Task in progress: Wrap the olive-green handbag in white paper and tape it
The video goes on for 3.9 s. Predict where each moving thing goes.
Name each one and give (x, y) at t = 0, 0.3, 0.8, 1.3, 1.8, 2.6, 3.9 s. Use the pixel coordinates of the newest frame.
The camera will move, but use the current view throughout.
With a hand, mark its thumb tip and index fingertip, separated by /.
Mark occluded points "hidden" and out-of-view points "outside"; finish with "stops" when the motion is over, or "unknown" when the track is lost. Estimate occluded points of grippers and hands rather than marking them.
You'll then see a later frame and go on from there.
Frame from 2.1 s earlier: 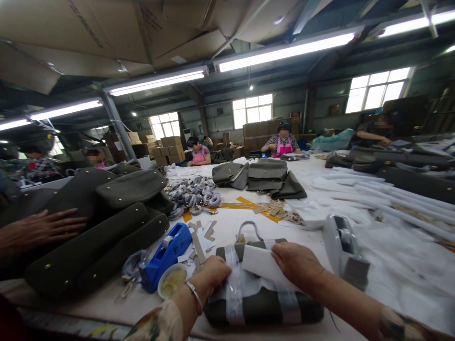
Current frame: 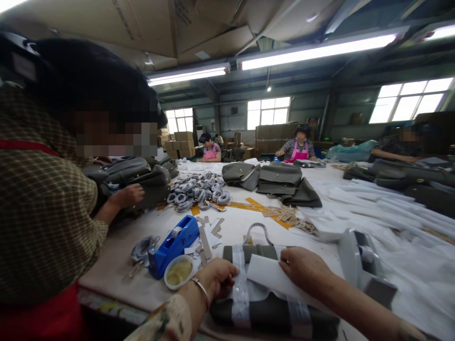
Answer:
white paper sheet: (272, 275) (274, 280) (267, 276) (264, 277) (262, 276) (255, 277) (258, 275)
olive-green handbag with wrapped straps: (270, 294) (270, 293) (269, 289) (266, 291) (267, 289) (263, 287) (268, 290)
left hand: (237, 267)/(233, 271) (238, 271)/(233, 270) (239, 270)/(233, 268) (239, 270)/(233, 268) (240, 270)/(235, 269) (230, 278)/(232, 271) (225, 282)/(231, 278)
right hand: (284, 262)/(285, 268) (282, 263)/(283, 269) (273, 260)/(270, 265) (264, 260)/(264, 266) (266, 260)/(265, 266) (275, 296)/(259, 269) (266, 288)/(256, 263)

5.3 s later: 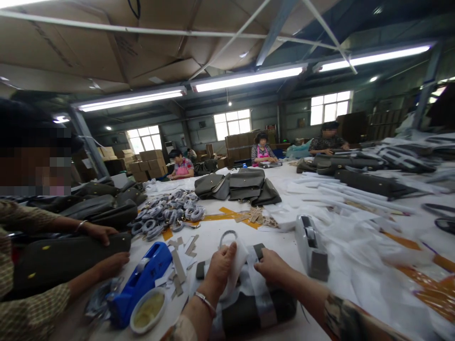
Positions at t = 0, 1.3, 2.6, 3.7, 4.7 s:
white paper sheet: (235, 265) (239, 269) (231, 279) (225, 288) (231, 280)
olive-green handbag with wrapped straps: (245, 290) (245, 295) (242, 291) (235, 296) (236, 293)
left hand: (235, 243)/(237, 256) (242, 245)/(238, 258) (247, 265)/(249, 259) (257, 319)/(248, 278) (235, 310)/(234, 310)
right hand: (258, 267)/(258, 261) (253, 265)/(256, 246) (260, 264)/(258, 252) (252, 278)/(244, 274) (269, 278)/(262, 275)

